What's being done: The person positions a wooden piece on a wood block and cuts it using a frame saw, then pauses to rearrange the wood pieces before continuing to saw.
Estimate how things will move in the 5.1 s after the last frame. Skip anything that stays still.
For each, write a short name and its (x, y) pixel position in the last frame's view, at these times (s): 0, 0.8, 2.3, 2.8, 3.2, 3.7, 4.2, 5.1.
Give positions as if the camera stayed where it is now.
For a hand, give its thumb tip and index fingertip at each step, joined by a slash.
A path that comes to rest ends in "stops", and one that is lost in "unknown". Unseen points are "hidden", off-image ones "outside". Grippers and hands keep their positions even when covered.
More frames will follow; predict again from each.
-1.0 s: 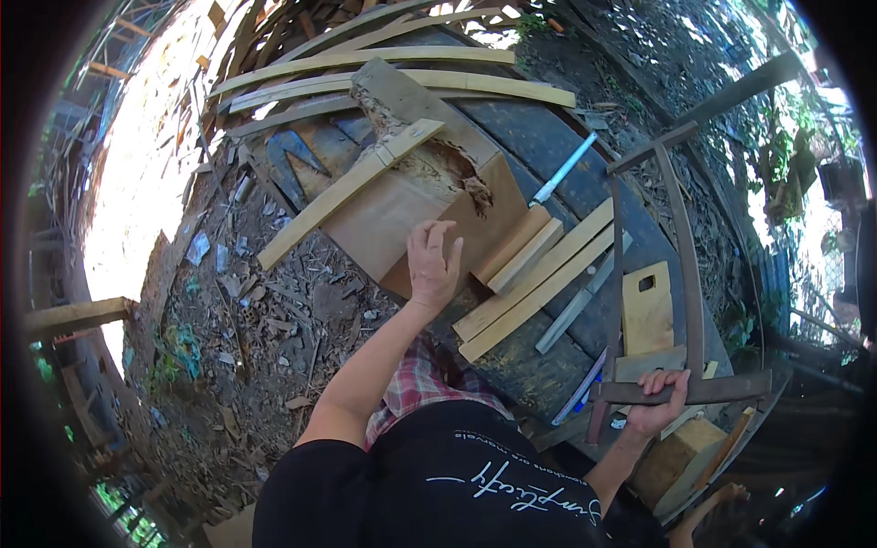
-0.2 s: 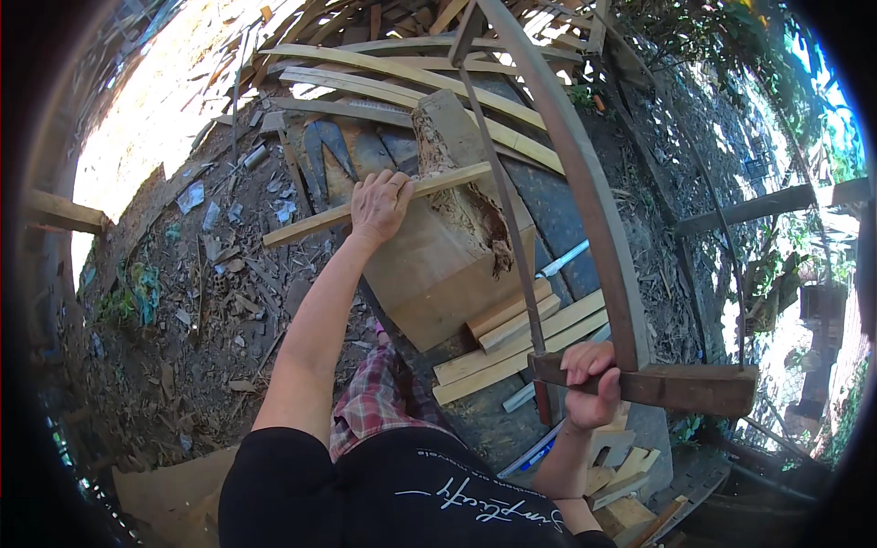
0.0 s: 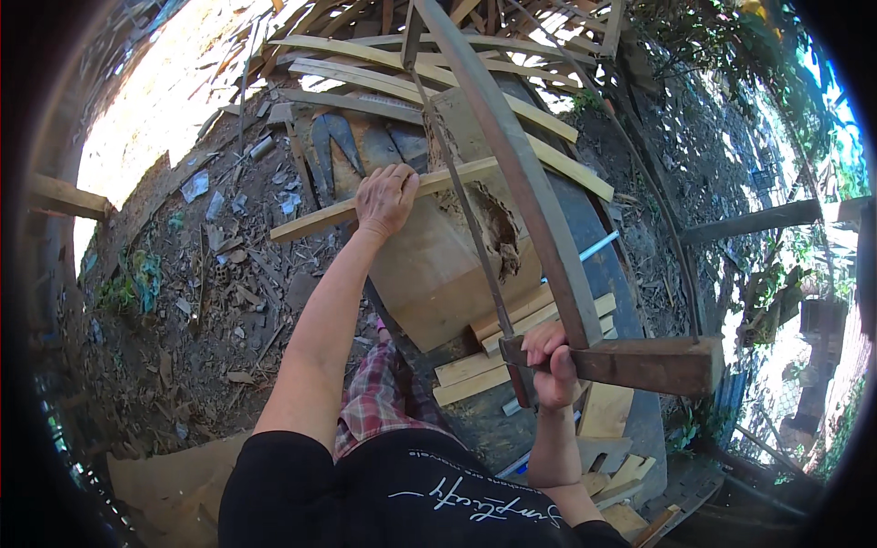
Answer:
wooden frame saw: (528, 178) (488, 174) (491, 211) (496, 208) (495, 205) (508, 194) (584, 335) (663, 281)
short pale wooden strip: (384, 197) (373, 206) (372, 201) (373, 201) (372, 202) (373, 199) (388, 214) (389, 221)
left hand: (416, 177)/(410, 178) (425, 185)/(415, 184) (423, 183)/(412, 185) (423, 181)/(413, 179) (422, 181)/(413, 178) (419, 170)/(413, 174) (448, 212)/(441, 184) (446, 206)/(438, 190)
right hand: (566, 353)/(549, 349) (517, 326)/(515, 330) (511, 356)/(516, 357) (515, 354)/(520, 360) (514, 347)/(520, 351) (532, 346)/(532, 347) (619, 291)/(603, 301) (613, 285)/(606, 294)

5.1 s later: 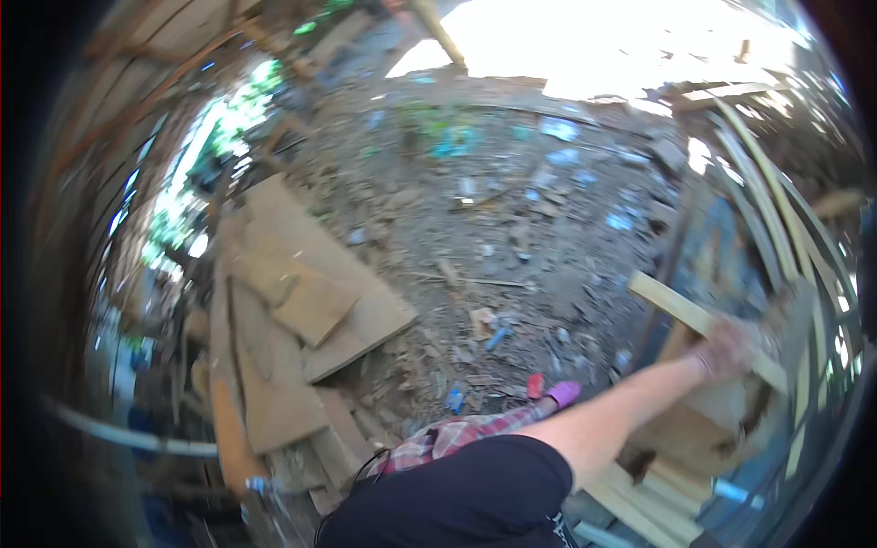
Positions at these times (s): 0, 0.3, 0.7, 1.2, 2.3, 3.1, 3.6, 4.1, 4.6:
wooden frame saw: hidden hidden outside (653, 547) hidden hidden hidden hidden hidden
left hand: (743, 361)/(749, 345) (734, 358)/(749, 332) (733, 354)/(744, 324) (727, 374)/(751, 355) (362, 108)/(369, 114) unknown

